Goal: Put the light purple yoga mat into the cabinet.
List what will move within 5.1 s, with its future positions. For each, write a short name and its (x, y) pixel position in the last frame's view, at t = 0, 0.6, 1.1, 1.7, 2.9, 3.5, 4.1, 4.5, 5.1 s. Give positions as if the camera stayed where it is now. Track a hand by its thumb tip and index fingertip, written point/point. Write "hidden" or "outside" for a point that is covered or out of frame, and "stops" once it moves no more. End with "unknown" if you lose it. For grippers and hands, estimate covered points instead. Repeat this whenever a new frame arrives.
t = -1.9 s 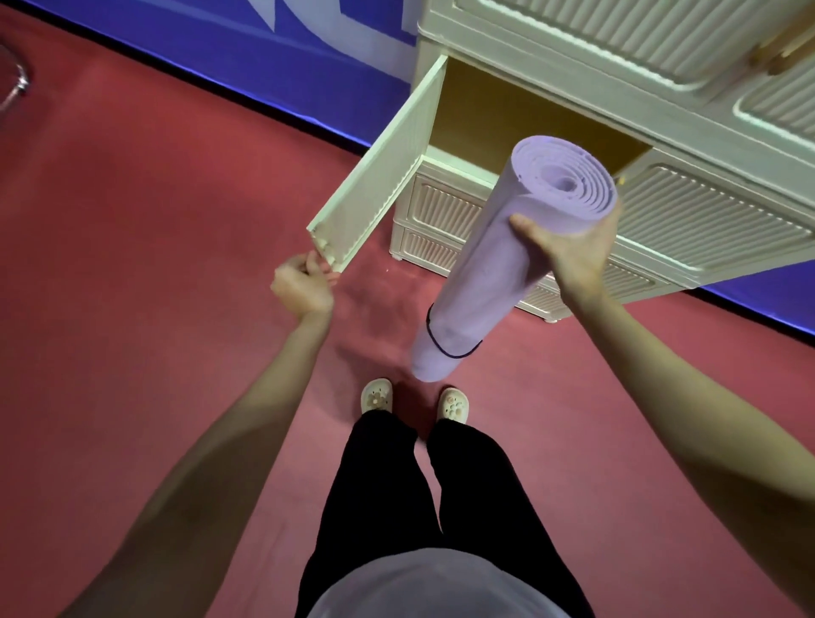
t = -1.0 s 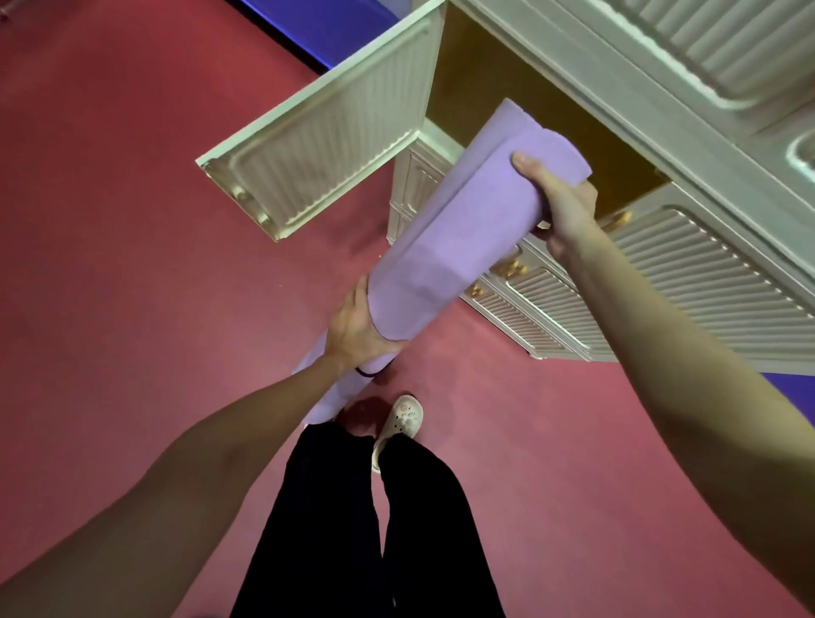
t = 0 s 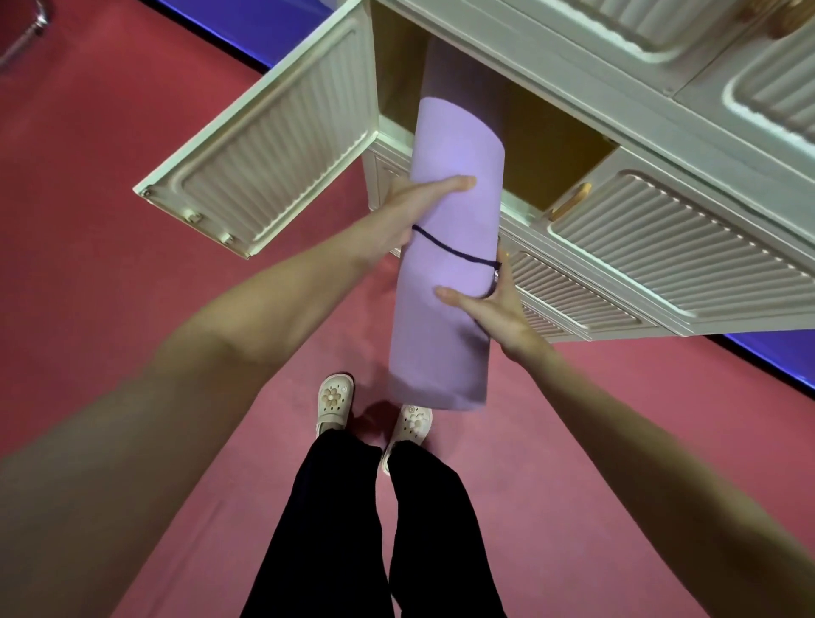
light purple rolled yoga mat: (452, 223) (462, 216) (464, 213) (465, 227) (600, 237) (594, 224) (595, 189) (592, 187) (595, 178)
cream ribbed cabinet door: (688, 248) (688, 248) (710, 263) (745, 367) (798, 414) stops
left hand: (479, 188)/(449, 190) (460, 300)/(449, 285) (463, 300)/(449, 284) (466, 298)/(451, 294) (616, 235)/(549, 249) (565, 164)/(542, 193) (576, 172)/(547, 185) (585, 167)/(558, 181) (574, 180)/(549, 184)
right hand: (435, 295)/(481, 247) (459, 259)/(490, 234) (548, 222)/(564, 205) (560, 391)/(571, 405) (703, 332)/(661, 335) (724, 310)/(689, 311) (770, 265)/(725, 293) (726, 265)/(711, 285) (654, 255)/(673, 266)

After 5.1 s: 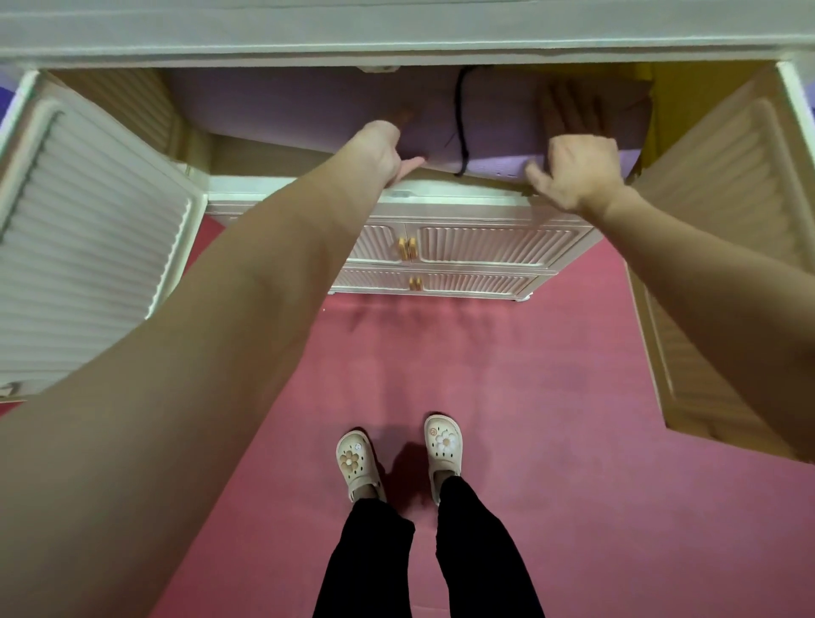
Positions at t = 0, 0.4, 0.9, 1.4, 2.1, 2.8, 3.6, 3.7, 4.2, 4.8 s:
cream ribbed cabinet door: (83, 229) (83, 229) (83, 229) (83, 229) (83, 229) (83, 229) (156, 233) (169, 231) (195, 220) (249, 182)
cream ribbed cabinet door: (732, 217) (732, 217) (732, 217) (732, 217) (732, 217) (656, 223) (625, 231) (619, 230) (609, 209) (566, 173)
left hand: (404, 130)/(391, 149) (374, 162)/(346, 167) (327, 150)/(313, 60) (344, 148)/(326, 68) (287, 263)/(268, 189) (136, 314)/(94, 226) (96, 391)/(92, 399) (141, 383)/(139, 391) (230, 370)/(235, 357) (353, 243)/(343, 245)
right hand: (529, 159)/(560, 159) (507, 182)/(545, 89) (506, 164)/(540, 72) (519, 145)/(555, 54) (603, 286)/(592, 249) (501, 381)/(540, 322) (489, 367)/(498, 281) (489, 362)/(501, 276) (472, 335)/(532, 281) (409, 229)/(426, 243)

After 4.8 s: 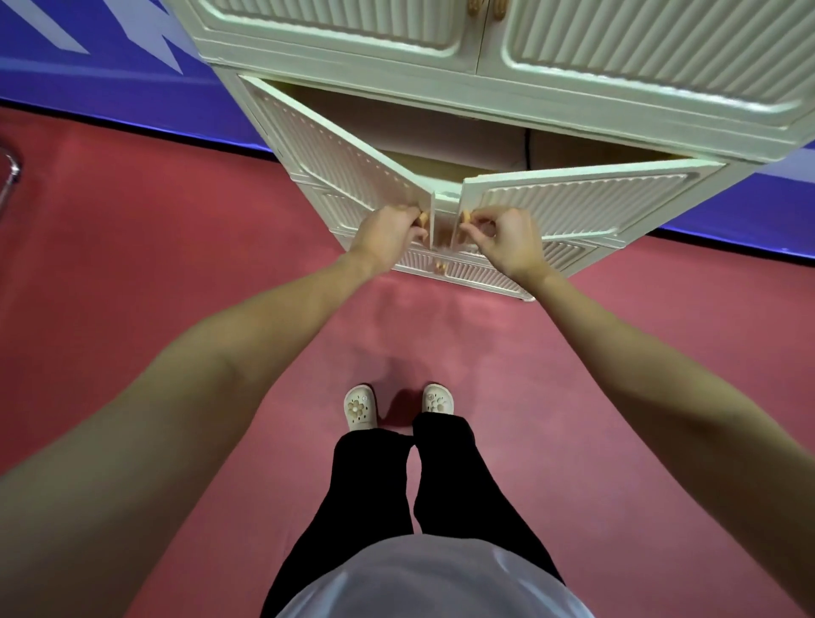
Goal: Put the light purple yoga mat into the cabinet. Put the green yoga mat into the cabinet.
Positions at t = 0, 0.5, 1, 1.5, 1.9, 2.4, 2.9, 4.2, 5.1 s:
gray-green rolled yoga mat: hidden hidden hidden hidden outside outside outside outside (396, 552)
cream ribbed cabinet door: (344, 166) (352, 142) (352, 139) (372, 152) stops
cream ribbed cabinet door: (579, 204) (584, 188) (585, 189) (560, 180) stops
left hand: (422, 227)/(412, 227) (440, 177)/(436, 185) (442, 168)/(434, 178) (399, 260)/(396, 228) (375, 370)/(388, 335) (412, 561)/(443, 536) outside outside (361, 579)/(434, 546)
right hand: (464, 224)/(472, 236) (472, 172)/(471, 184) (474, 168)/(471, 171) (471, 293)/(500, 254) (413, 439)/(461, 421) outside outside outside (370, 552)/(429, 546)

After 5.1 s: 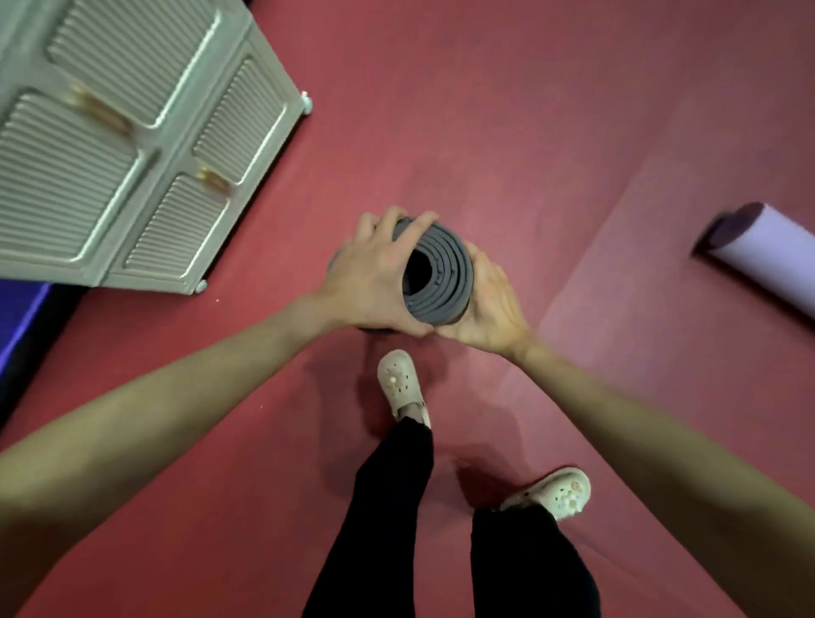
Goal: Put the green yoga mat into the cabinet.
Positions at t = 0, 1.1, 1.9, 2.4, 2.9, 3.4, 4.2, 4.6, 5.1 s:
gray-green rolled yoga mat: (423, 274) (86, 169) (178, 97) (263, 156) (285, 185) (299, 209) (312, 231) (326, 198) (313, 212)
cream ribbed cabinet door: (57, 178) (57, 178) (57, 178) (57, 178) (38, 197) (75, 219) (77, 232) (72, 219) (76, 284)
left hand: (435, 331)/(430, 214) (134, 180)/(69, 126) (174, 108)/(131, 63) (129, 134)/(110, 141) (120, 134)/(119, 141) (157, 190)/(159, 196) (163, 219)/(163, 223) (159, 200)/(162, 204) (152, 302)/(163, 297)
right hand: (423, 319)/(453, 241) (142, 225)/(105, 118) (194, 141)/(166, 59) (219, 167)/(196, 93) (223, 185)/(198, 124) (234, 214)/(199, 153) (257, 239)/(208, 203) (247, 192)/(204, 137) (248, 217)/(214, 185)

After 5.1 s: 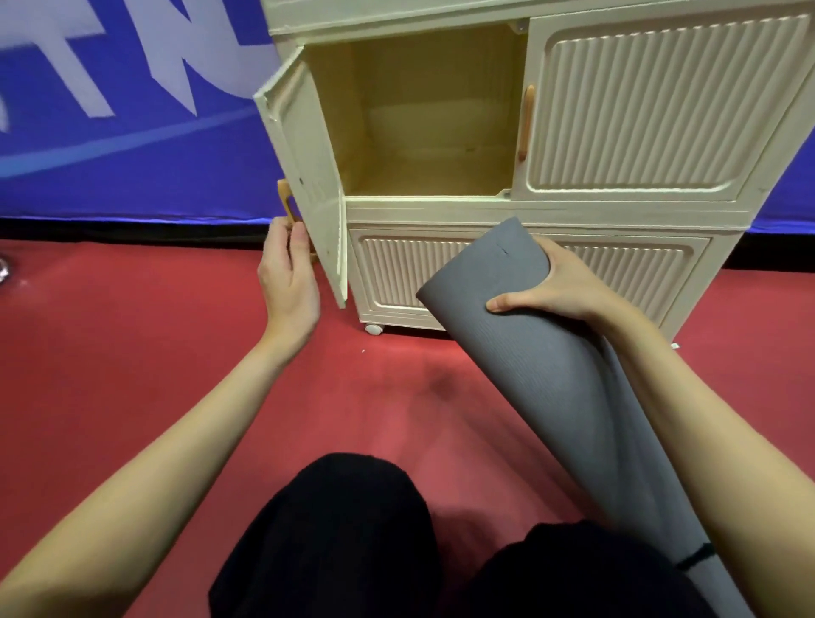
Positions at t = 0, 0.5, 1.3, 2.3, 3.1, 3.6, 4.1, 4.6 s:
gray-green rolled yoga mat: (579, 401) (522, 408) (575, 452) (475, 264) (461, 207) (461, 188) (449, 196) (441, 184)
cream ribbed cabinet door: (308, 172) (230, 177) stops
left hand: (296, 227)/(310, 240) (289, 314)/(290, 334) (464, 307)/(462, 315) (435, 217)/(436, 222) (414, 133)/(428, 174) (409, 186)/(398, 145) (441, 273)/(446, 154) (429, 262)/(434, 142)
right hand: (487, 308)/(506, 255) (431, 337)/(463, 278) (510, 414)/(544, 325) (377, 166)/(434, 136) (433, 159)/(458, 153) (448, 124)/(446, 147) (452, 135)/(458, 165) (513, 157)/(528, 129)

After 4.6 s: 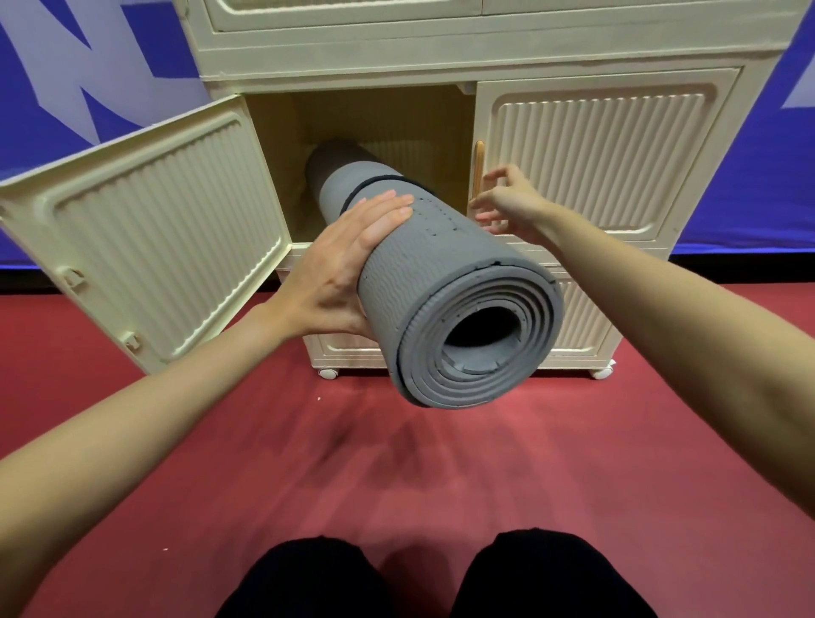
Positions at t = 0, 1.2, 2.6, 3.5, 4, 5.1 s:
gray-green rolled yoga mat: (414, 248) (494, 206) (513, 198) (494, 190) (490, 177) (478, 194)
cream ribbed cabinet door: (599, 159) (774, 209) (795, 204) stops
left hand: (405, 326)/(405, 207) (537, 277)/(545, 152) (441, 237)/(464, 160) (448, 226)/(453, 156) (440, 219)/(444, 157) (475, 199)/(465, 160)
right hand: (471, 208)/(481, 180) (755, 337)/(800, 324) (587, 236)/(616, 156) (578, 230)/(582, 150) (565, 212)/(574, 130) (560, 223)/(555, 155)

